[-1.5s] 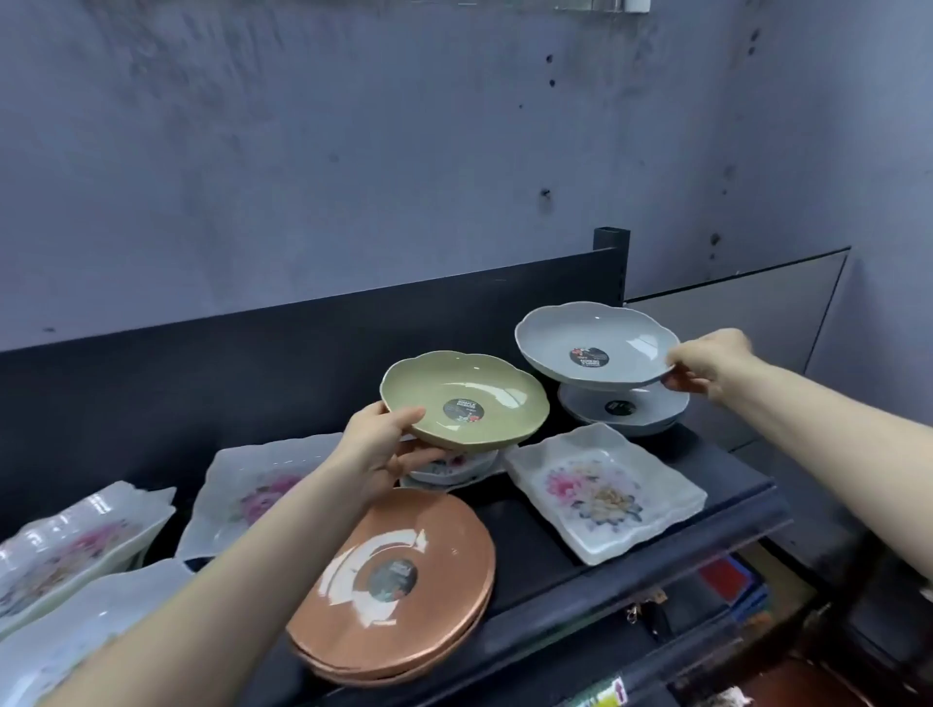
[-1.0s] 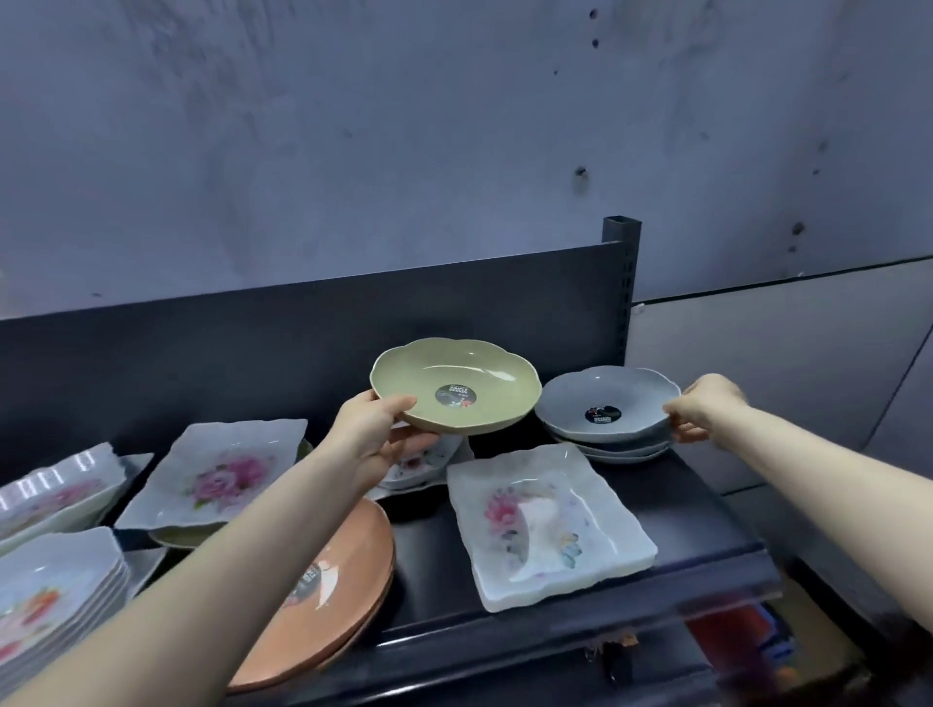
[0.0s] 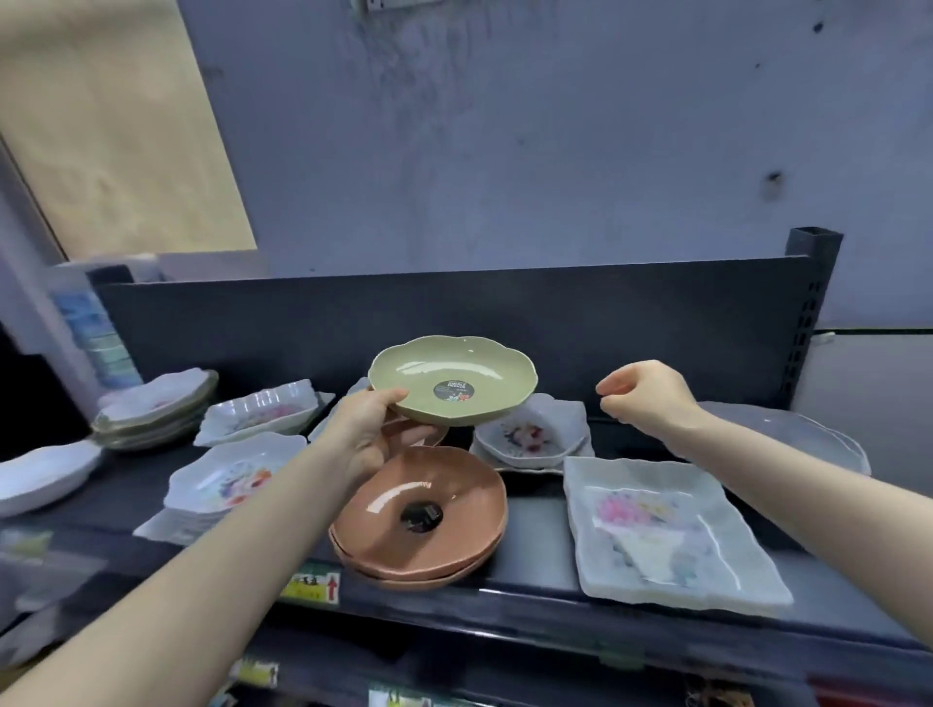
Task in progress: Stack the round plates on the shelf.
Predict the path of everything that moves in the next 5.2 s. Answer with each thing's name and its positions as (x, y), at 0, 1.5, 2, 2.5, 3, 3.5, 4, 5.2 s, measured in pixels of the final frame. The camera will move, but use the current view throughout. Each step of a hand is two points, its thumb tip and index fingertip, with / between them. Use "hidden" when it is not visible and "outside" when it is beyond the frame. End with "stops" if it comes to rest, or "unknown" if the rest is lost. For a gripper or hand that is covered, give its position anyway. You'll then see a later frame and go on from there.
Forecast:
green scalloped plate: (452, 379) (152, 382) (213, 369) (354, 363) (461, 395) (472, 414) (322, 400) (148, 362)
square plate with pink rose: (338, 413) (381, 420) (394, 411) (537, 399) (689, 521) (662, 528) stops
square floral plate: (259, 411) (259, 411) (259, 411) (259, 411) (259, 411) (259, 411) (259, 411) (279, 392)
left hand: (408, 396)/(414, 390) (117, 400)/(119, 398) (178, 386)/(187, 385) (312, 378)/(322, 375) (414, 409)/(413, 409) (425, 427)/(430, 424) (274, 415)/(289, 415) (104, 380)/(115, 377)
right hand: (613, 403)/(596, 393) (419, 427)/(413, 429) (425, 416)/(429, 412) (589, 421)/(587, 414) (787, 542)/(771, 533) (700, 493)/(701, 491) (508, 430)/(509, 423) (340, 388)/(336, 384)

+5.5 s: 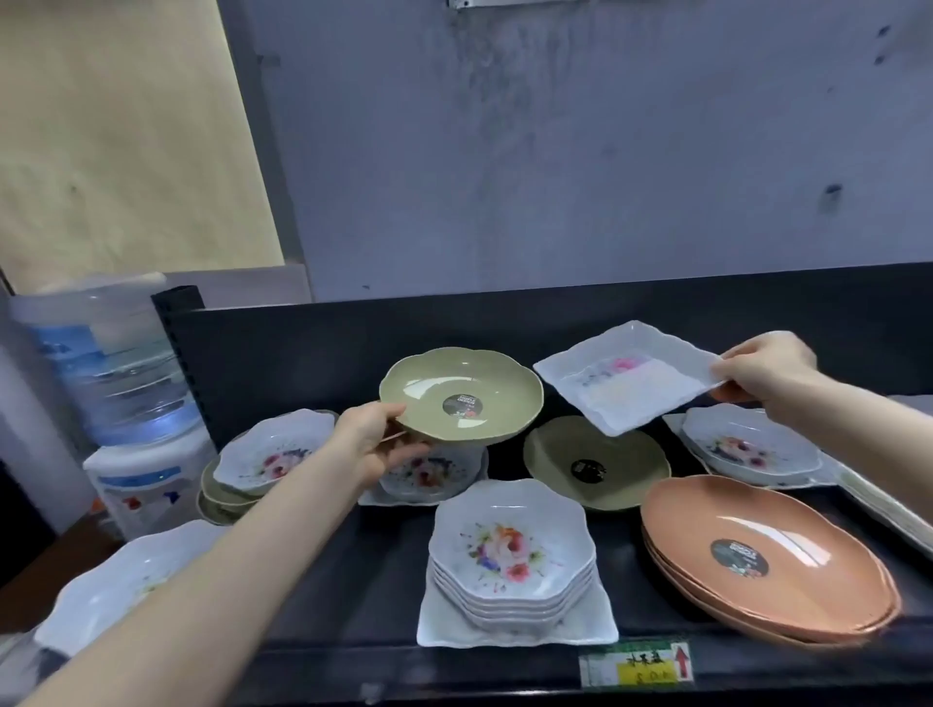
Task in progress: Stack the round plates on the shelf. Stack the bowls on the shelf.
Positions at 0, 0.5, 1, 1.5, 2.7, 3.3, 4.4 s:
green scalloped plate: (461, 395) (583, 430) (587, 457) stops
square floral plate: (630, 376) (764, 386) (835, 416) outside hidden hidden hidden
white floral bowl: (432, 469) (432, 469) (432, 469) (432, 469) (432, 469) (432, 469) (436, 424)
white floral bowl: (124, 586) (124, 586) (124, 586) (124, 586) (124, 586) (124, 586) (169, 589)
left hand: (408, 411)/(415, 414) (532, 442)/(540, 431) (587, 423)/(585, 418) (926, 491)/(920, 477) (422, 490)/(429, 465) (149, 527)/(167, 509) (122, 563)/(147, 550)
right hand: (720, 379)/(711, 372) (880, 411)/(877, 401) outside outside (634, 446)/(612, 445) (479, 457)/(477, 445) (498, 422)/(489, 417)

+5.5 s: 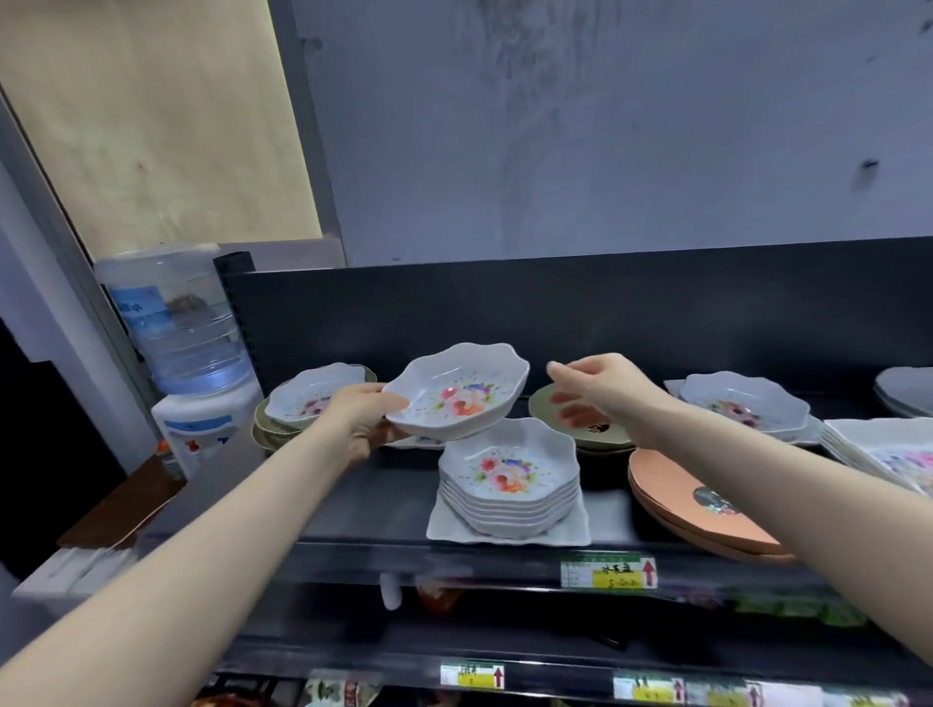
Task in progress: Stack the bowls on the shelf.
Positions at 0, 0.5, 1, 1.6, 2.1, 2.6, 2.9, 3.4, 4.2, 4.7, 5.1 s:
white floral bowl: (456, 391) (505, 424) (508, 459) (508, 459) (508, 459) (508, 459) (508, 459) (508, 459) hidden hidden hidden
white floral bowl: (313, 395) (313, 395) (313, 395) (320, 396) (355, 366) (509, 340) (564, 354) (580, 365) (500, 449) (511, 484) hidden
white floral bowl: (742, 404) (742, 404) (742, 404) (742, 404) (742, 404) (742, 404) (742, 404) (738, 410) (582, 369) (511, 434) (511, 440)
left hand: (406, 412)/(413, 401) (444, 422)/(444, 408) (345, 427)/(351, 410) (256, 405)/(260, 398) (299, 378)/(306, 374) (464, 348)/(469, 343) (527, 359)/(529, 355) (545, 371)/(541, 366) (440, 441)/(444, 441) (430, 413)/(423, 432) (465, 446)/(466, 460)
right hand: (547, 369)/(547, 390) (578, 423)/(566, 420) (549, 393)/(539, 393) (390, 366)/(375, 362) (507, 370)/(497, 364) (708, 365)/(686, 357) (798, 378)/(777, 379) (814, 399)/(807, 402) (651, 373)/(640, 372) (577, 416)/(569, 418) (572, 440)/(556, 442)

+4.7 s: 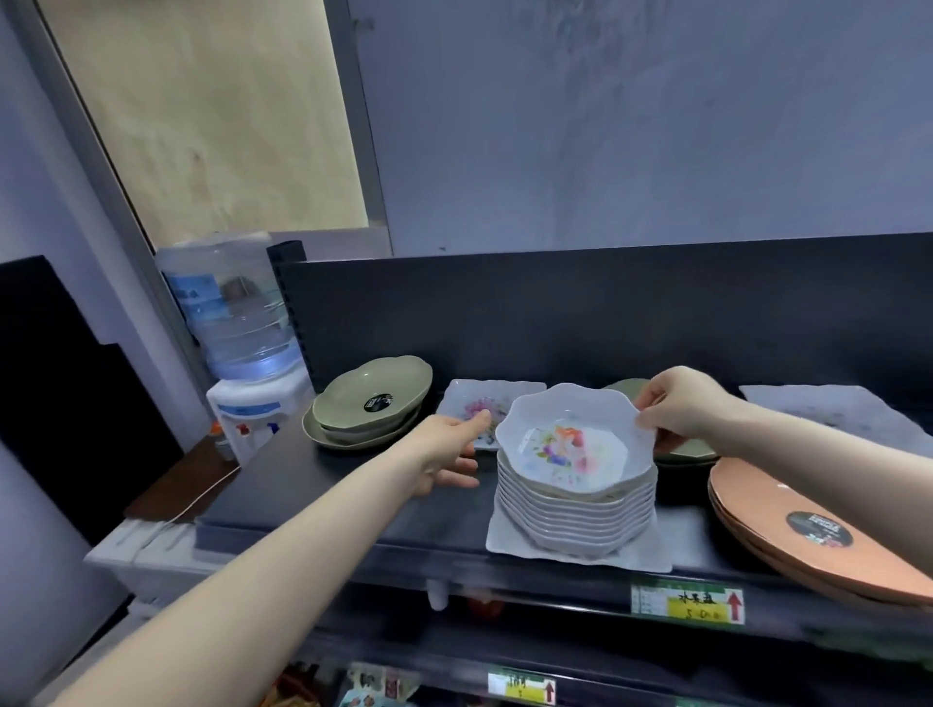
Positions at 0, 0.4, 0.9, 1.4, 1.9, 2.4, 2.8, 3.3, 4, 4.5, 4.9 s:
white floral bowl: (574, 440) (576, 447) (573, 444) (489, 396) (396, 441) (398, 447) (398, 453) (398, 453) (398, 453) (398, 453) hidden
stack of white floral bowls: (574, 525) (574, 523) (576, 518) (499, 466) (399, 506) stops
green scalloped plate: (373, 392) (373, 392) (373, 392) (373, 392) (373, 392) (373, 392) (373, 392) (361, 389) (421, 334) (515, 313) (563, 356)
white bowl with pink and orange flowers: hidden hidden hidden hidden hidden hidden (343, 435) (343, 435) (366, 402) (380, 379) (403, 440)
left hand: (489, 415)/(480, 434) (526, 453)/(527, 467) (510, 463)/(520, 461) (428, 412)/(437, 418) (335, 458)/(344, 457) (344, 452)/(354, 456) (285, 390)/(300, 377) (292, 410)/(306, 401) (313, 409)/(322, 406) (314, 379)/(336, 370) (329, 430)/(345, 426)
right hand: (651, 425)/(642, 427) (646, 451)/(624, 451) (642, 464)/(613, 453) (560, 406)/(525, 393) (464, 449)/(436, 436) (453, 444)/(442, 440) (439, 365)/(434, 362) (427, 381)/(426, 385) (489, 341)/(479, 338) (586, 343)/(589, 332) (646, 394)/(647, 383)

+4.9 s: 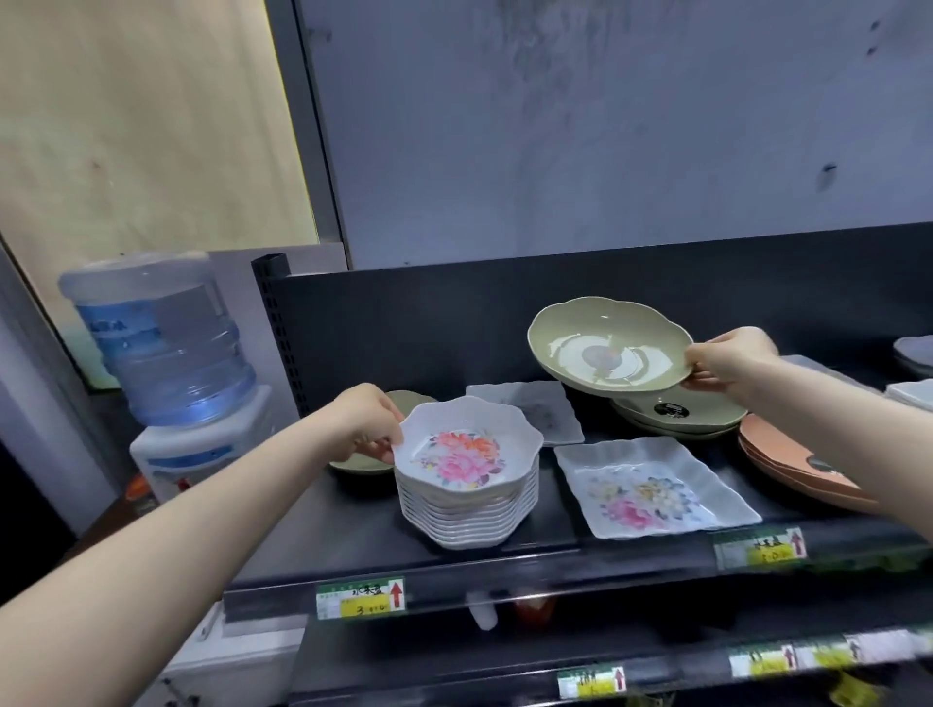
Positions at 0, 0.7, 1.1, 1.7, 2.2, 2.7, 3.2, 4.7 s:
green scalloped plate: (609, 346) (693, 359) (685, 389) stops
square floral plate: (528, 408) (528, 408) (528, 408) (528, 408) (528, 408) (534, 395) (598, 330) (807, 353)
square floral plate: (816, 369) (816, 369) (816, 369) (816, 369) (816, 369) (816, 369) (816, 369) outside
left hand: (388, 448)/(403, 442) (537, 373)/(548, 365) (624, 394)/(634, 391) (534, 354)/(539, 349) (471, 387)/(464, 389) (482, 395)/(483, 395) (530, 338)/(529, 338) (730, 358)/(730, 354)
right hand: (692, 370)/(692, 360) (779, 365)/(769, 357) (764, 390)/(776, 378) (739, 349)/(723, 348) (673, 351)/(658, 349) (702, 347)/(681, 346) (856, 343)/(835, 342) outside

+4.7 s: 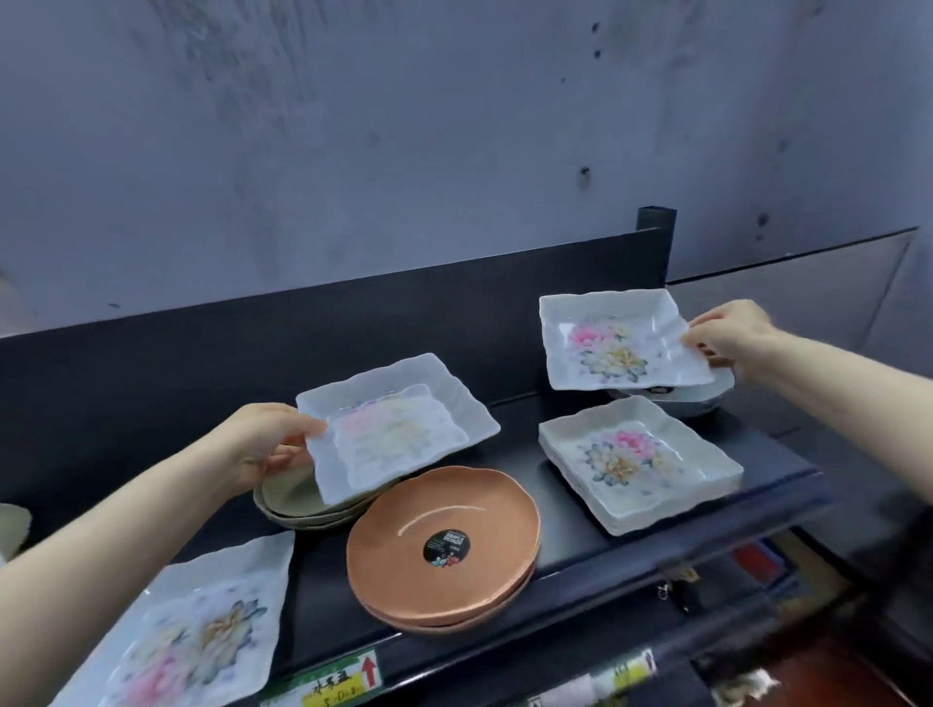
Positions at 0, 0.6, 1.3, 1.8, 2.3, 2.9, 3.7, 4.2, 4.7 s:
green scalloped plate: (313, 518) (313, 518) (313, 518) (313, 518) (313, 518) (314, 519) (315, 522) (273, 534) (278, 530)
green scalloped plate: (299, 493) (299, 493) (299, 493) (299, 493) (299, 493) (299, 493) (313, 471) (274, 481) (278, 478)
square floral plate: (395, 426) (484, 422) (644, 440) (642, 443) (561, 400) (543, 395) stops
square floral plate: (620, 341) (641, 448) (660, 489) (654, 498) (569, 436) hidden hidden hidden hidden
square floral plate: (641, 516) (641, 516) (641, 516) (643, 519) (568, 449) (551, 440) stops
stack of orange plates: (445, 548) (445, 548) (445, 548) (445, 548) (445, 548) (445, 548) (454, 517) (425, 464) (428, 444)
green scalloped plate: (313, 526) (313, 526) (313, 526) (313, 526) (313, 526) (314, 528) (315, 531) (273, 543) (278, 539)
left hand: (325, 437)/(325, 431) (409, 428)/(410, 424) (569, 442)/(569, 440) (569, 481)/(572, 473) (502, 435)/(517, 424) (429, 420)/(426, 396) (237, 500)/(250, 490) (202, 513)/(215, 508) (215, 515)/(223, 515)
right hand: (692, 348)/(686, 341) (701, 426)/(692, 432) (736, 428)/(722, 423) (725, 487)/(722, 463) (618, 429)/(628, 417) (584, 424)/(569, 416) (527, 480)/(529, 495) (492, 481)/(490, 476) (471, 466)/(472, 459)

